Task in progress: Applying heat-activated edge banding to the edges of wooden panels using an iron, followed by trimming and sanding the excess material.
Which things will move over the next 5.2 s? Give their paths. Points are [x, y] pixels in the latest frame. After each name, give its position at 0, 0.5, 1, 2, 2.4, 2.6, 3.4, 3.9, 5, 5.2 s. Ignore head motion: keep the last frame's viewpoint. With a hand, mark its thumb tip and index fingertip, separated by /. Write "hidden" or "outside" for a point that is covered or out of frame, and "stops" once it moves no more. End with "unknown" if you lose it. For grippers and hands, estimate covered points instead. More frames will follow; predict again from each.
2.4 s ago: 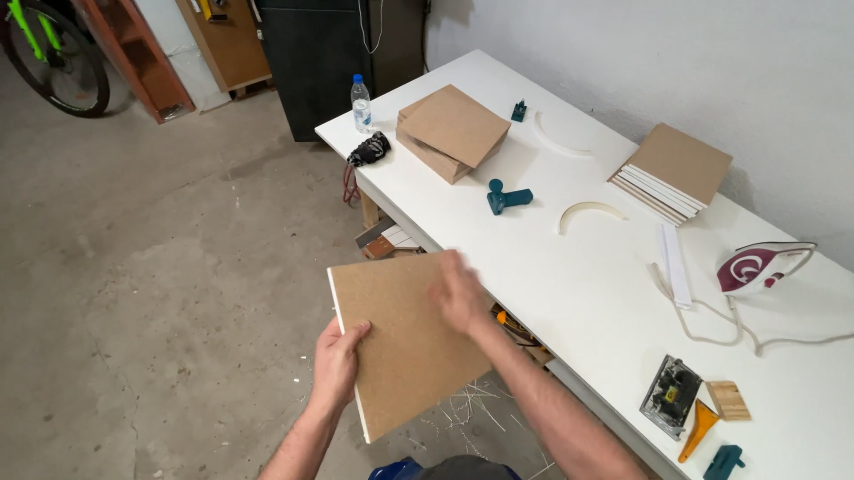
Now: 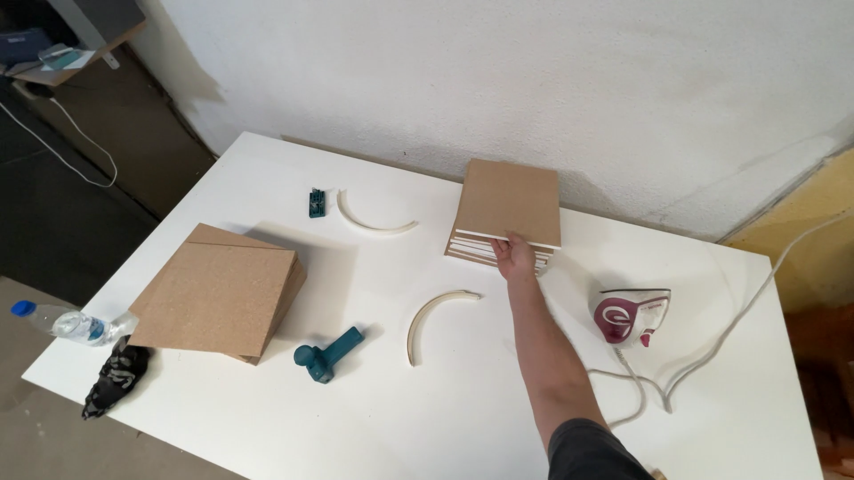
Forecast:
brown square fibreboard panel: [211, 296] [211, 296] [211, 296] [206, 292] [347, 334] [438, 392] [471, 398] stops
white edge banding strip: [427, 307] [427, 307] [427, 307] [427, 307] [427, 307] [427, 307] [427, 307] [427, 307] [421, 293] [388, 282]
right hand: [510, 230]/[511, 227] [495, 251]/[498, 238] [494, 249]/[494, 235] outside [442, 446]/[458, 431] [510, 418]/[516, 403] [538, 408]/[538, 406] [541, 402]/[541, 388] stops

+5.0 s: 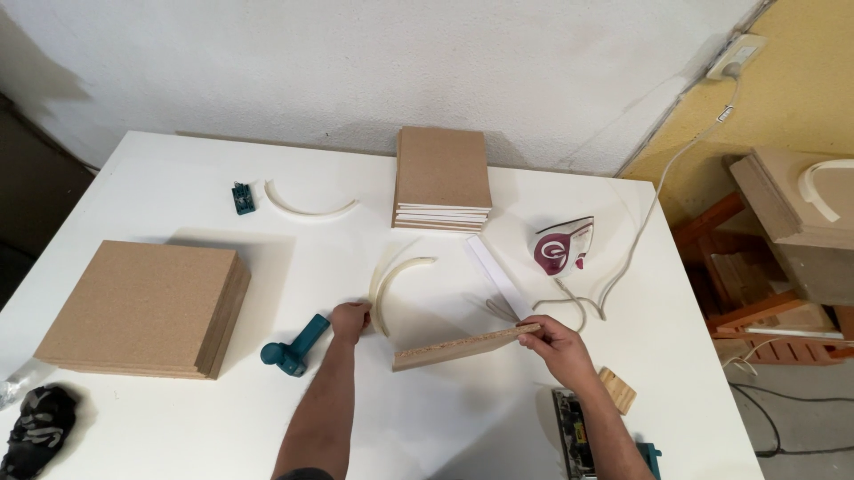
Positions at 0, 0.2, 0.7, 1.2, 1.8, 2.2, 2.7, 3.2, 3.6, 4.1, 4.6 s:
brown square fibreboard panel: [460, 349] [459, 349] [479, 354] [484, 354] [469, 352] stops
white edge banding strip: [382, 269] [352, 263] [501, 329] [493, 333] [483, 321] [477, 332] stops
left hand: [367, 305]/[366, 307] [356, 295]/[354, 296] [449, 348]/[459, 333] [440, 347]/[445, 339] [442, 335]/[451, 328] [418, 352]/[409, 344] [406, 350]/[398, 340] [406, 347]/[397, 333] [426, 346]/[430, 346] [409, 358]/[421, 341] [403, 352]/[415, 342]
right hand: [521, 337]/[520, 324] [522, 334]/[523, 321] [529, 332]/[527, 323] [525, 316]/[522, 307] [527, 307]/[527, 311] [533, 316]/[529, 313] [531, 314]/[532, 310] [530, 312]/[528, 306] stops

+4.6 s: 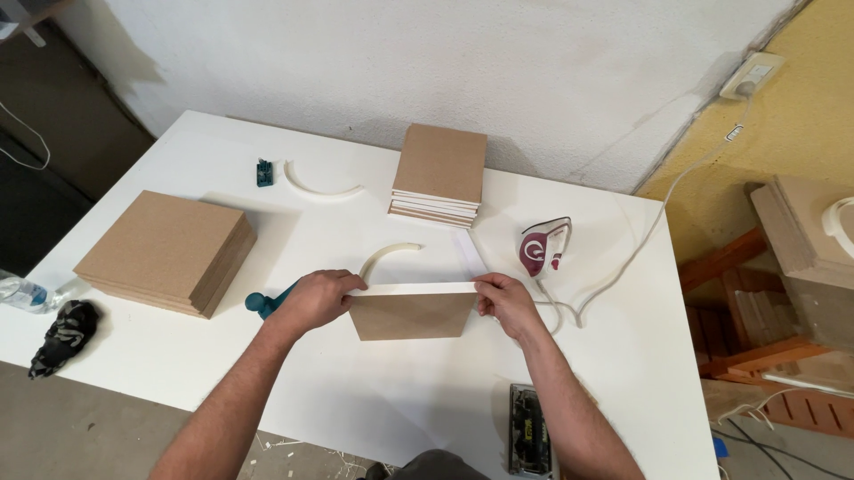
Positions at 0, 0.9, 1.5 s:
left hand: [344, 299]/[359, 293] [422, 322]/[421, 298] [421, 321]/[422, 298]
right hand: [474, 287]/[472, 282] [511, 293]/[509, 296] [505, 306]/[499, 311]

